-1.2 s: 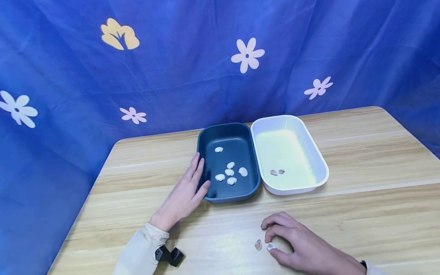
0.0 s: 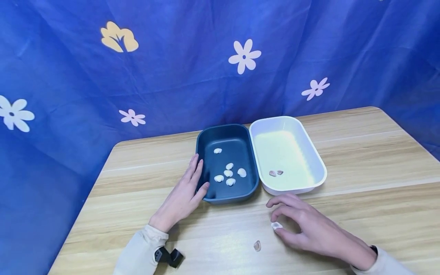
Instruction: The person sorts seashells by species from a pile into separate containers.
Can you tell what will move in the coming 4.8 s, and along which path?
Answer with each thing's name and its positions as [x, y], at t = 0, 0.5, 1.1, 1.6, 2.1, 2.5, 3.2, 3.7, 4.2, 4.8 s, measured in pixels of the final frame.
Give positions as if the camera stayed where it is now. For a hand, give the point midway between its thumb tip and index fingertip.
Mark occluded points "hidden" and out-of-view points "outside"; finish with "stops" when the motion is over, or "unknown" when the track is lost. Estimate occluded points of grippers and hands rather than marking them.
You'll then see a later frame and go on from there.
small gray-white seashell: [276, 225] [290, 188] [288, 168] stops
right hand: [261, 227] [278, 190] [278, 169] [277, 169] [274, 166] [260, 204] [246, 250] [245, 246] [249, 252] [252, 246]

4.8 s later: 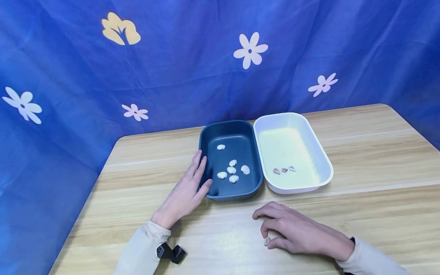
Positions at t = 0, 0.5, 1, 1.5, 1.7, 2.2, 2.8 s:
small brown seashell: [267, 241] [267, 238] [269, 235] [278, 207] [283, 190] [282, 167] [280, 166]
right hand: [255, 245] [256, 242] [258, 239] [266, 210] [272, 192] [269, 168] [270, 167]

